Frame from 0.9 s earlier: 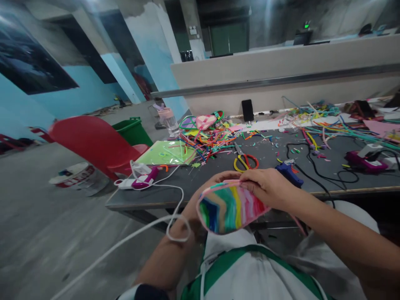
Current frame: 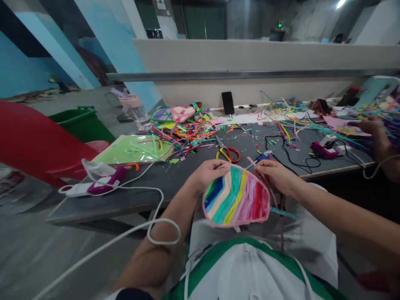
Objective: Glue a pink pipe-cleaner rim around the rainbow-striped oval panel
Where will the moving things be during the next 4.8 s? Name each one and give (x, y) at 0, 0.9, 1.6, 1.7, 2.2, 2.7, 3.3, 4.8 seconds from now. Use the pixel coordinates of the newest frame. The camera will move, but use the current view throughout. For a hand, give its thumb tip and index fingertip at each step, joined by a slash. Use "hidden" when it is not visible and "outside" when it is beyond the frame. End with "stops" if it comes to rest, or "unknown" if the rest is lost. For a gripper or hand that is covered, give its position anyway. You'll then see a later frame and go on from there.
rainbow-striped oval panel: (236, 197) (225, 158) (230, 157) (231, 158) (230, 149) (221, 142) (223, 157) (236, 203)
pink pipe cleaner: (273, 194) (252, 202) (240, 207) (240, 209) (242, 202) (245, 207) (262, 195) (238, 186)
left hand: (231, 169)/(233, 168) (225, 119)/(228, 122) (197, 137)/(214, 136) (200, 139)/(214, 138) (200, 138)/(208, 136) (188, 129)/(195, 128) (187, 146)/(196, 142) (227, 191)/(232, 181)
right hand: (254, 168)/(257, 171) (243, 179)/(247, 181) (235, 182)/(239, 187) (235, 182)/(239, 188) (236, 174)/(241, 180) (233, 186)/(233, 187) (259, 165)/(254, 165) (244, 192)/(238, 196)

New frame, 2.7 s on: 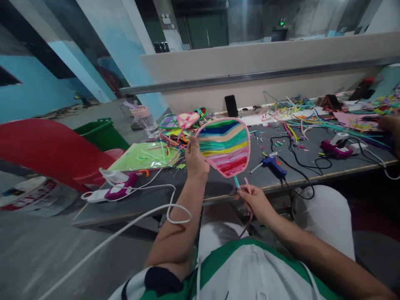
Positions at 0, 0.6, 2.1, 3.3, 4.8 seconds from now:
rainbow-striped oval panel: (224, 147) (226, 161) (240, 208) (241, 220) (236, 215)
pink pipe cleaner: (251, 212) (267, 200) (242, 191) (241, 206) (225, 169)
left hand: (191, 136)/(198, 134) (191, 152)/(199, 148) (230, 196)/(235, 186) (235, 216)/(237, 200) (238, 184)/(202, 150)
right hand: (238, 190)/(238, 191) (263, 169)/(258, 169) (248, 197)/(243, 201) (253, 207)/(249, 210) (246, 186)/(241, 187)

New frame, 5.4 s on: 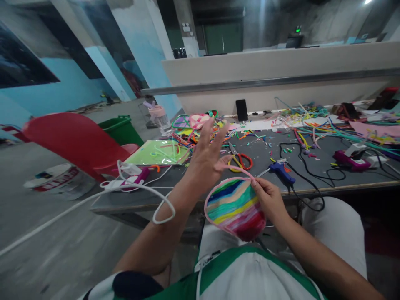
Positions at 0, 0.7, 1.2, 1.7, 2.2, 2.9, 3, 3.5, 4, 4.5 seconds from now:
rainbow-striped oval panel: (236, 208) (247, 219) (239, 215) (239, 214) (240, 214) (215, 223) (217, 223) (214, 215) (219, 214) (216, 218)
pink pipe cleaner: (236, 169) (247, 177) (239, 180) (237, 183) (239, 184) (227, 198) (228, 202) (231, 196) (231, 186) (229, 190)
left hand: (236, 161)/(235, 132) (238, 185)/(259, 171) (227, 180)/(229, 182) (221, 188)/(223, 190) (223, 193)/(225, 193) (210, 204)/(216, 203) (211, 206)/(215, 205) (205, 200)/(207, 198) (211, 198)/(210, 195) (210, 200)/(211, 199)
right hand: (253, 182)/(247, 182) (253, 187)/(247, 188) (258, 189)/(253, 191) (258, 188)/(253, 190) (259, 190)/(255, 191) (242, 206)/(236, 204) (245, 210)/(239, 208) (251, 212)/(250, 216) (240, 208)/(238, 213) (238, 211)/(233, 216)

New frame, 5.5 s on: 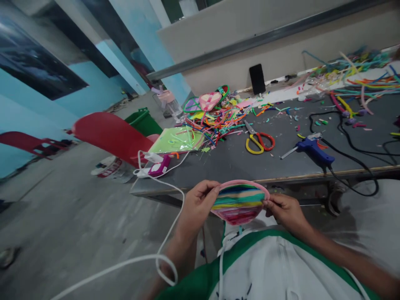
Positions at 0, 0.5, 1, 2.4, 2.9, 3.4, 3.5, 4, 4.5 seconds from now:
rainbow-striped oval panel: (239, 203) (241, 203) (241, 203) (241, 203) (238, 213) (235, 210) (237, 207) (248, 207) (249, 207)
pink pipe cleaner: (244, 182) (246, 182) (247, 184) (247, 185) (238, 189) (237, 193) (238, 192) (250, 194) (250, 193)
left hand: (219, 188)/(221, 188) (220, 194)/(230, 184) (222, 192)/(226, 186) (224, 193)/(228, 188) (227, 197)/(235, 187) (231, 195)/(241, 190) (231, 194)/(241, 191) (234, 200)/(242, 195) (235, 200)/(243, 196)
right hand: (264, 201)/(261, 207) (264, 201)/(261, 205) (264, 200)/(264, 210) (275, 203)/(267, 201) unknown

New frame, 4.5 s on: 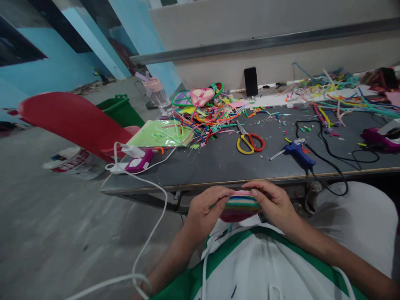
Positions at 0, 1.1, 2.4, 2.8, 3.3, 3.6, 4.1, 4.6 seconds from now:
rainbow-striped oval panel: (240, 206) (235, 212) (237, 208) (236, 195) (238, 203) (239, 201) (240, 199) (236, 190)
pink pipe cleaner: (241, 193) (231, 202) (237, 192) (239, 174) (239, 193) (239, 193) (239, 190) (220, 199)
left hand: (226, 199)/(235, 195) (227, 208)/(232, 193) (229, 198)/(237, 188) (223, 176)/(225, 178) (232, 195)/(235, 191) (233, 196)/(235, 194) (232, 191)/(234, 190) (219, 182)/(221, 181)
right hand: (252, 192)/(245, 189) (252, 203)/(244, 202) (248, 195)/(242, 197) (254, 188)/(248, 181) (246, 201)/(241, 199) (253, 197)/(248, 197) (251, 193)/(248, 193) (251, 194)/(242, 187)

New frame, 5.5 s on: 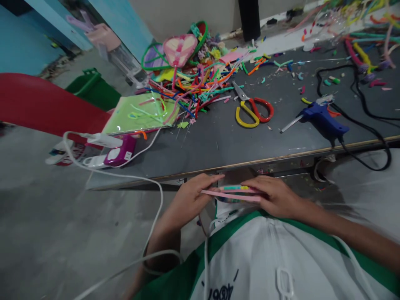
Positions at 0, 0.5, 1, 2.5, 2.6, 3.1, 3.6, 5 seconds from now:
rainbow-striped oval panel: (234, 193) (235, 195) (238, 195) (243, 194) (242, 195) (242, 191) (235, 201) (235, 199)
pink pipe cleaner: (229, 196) (234, 192) (239, 193) (244, 183) (245, 185) (246, 213) (240, 195) (238, 186)
left hand: (217, 189)/(226, 177) (217, 191)/(228, 182) (231, 195)/(238, 185) (230, 186)/(236, 184) (230, 188)/(236, 185) (233, 217)/(239, 213) (223, 195)/(227, 194) (223, 188)/(228, 186)
right hand: (252, 197)/(241, 187) (252, 196)/(245, 189) (252, 191)/(245, 192) (259, 189)/(249, 175) (258, 190)/(249, 177) (268, 200)/(257, 197) (251, 198)/(242, 190) (256, 193)/(247, 189)

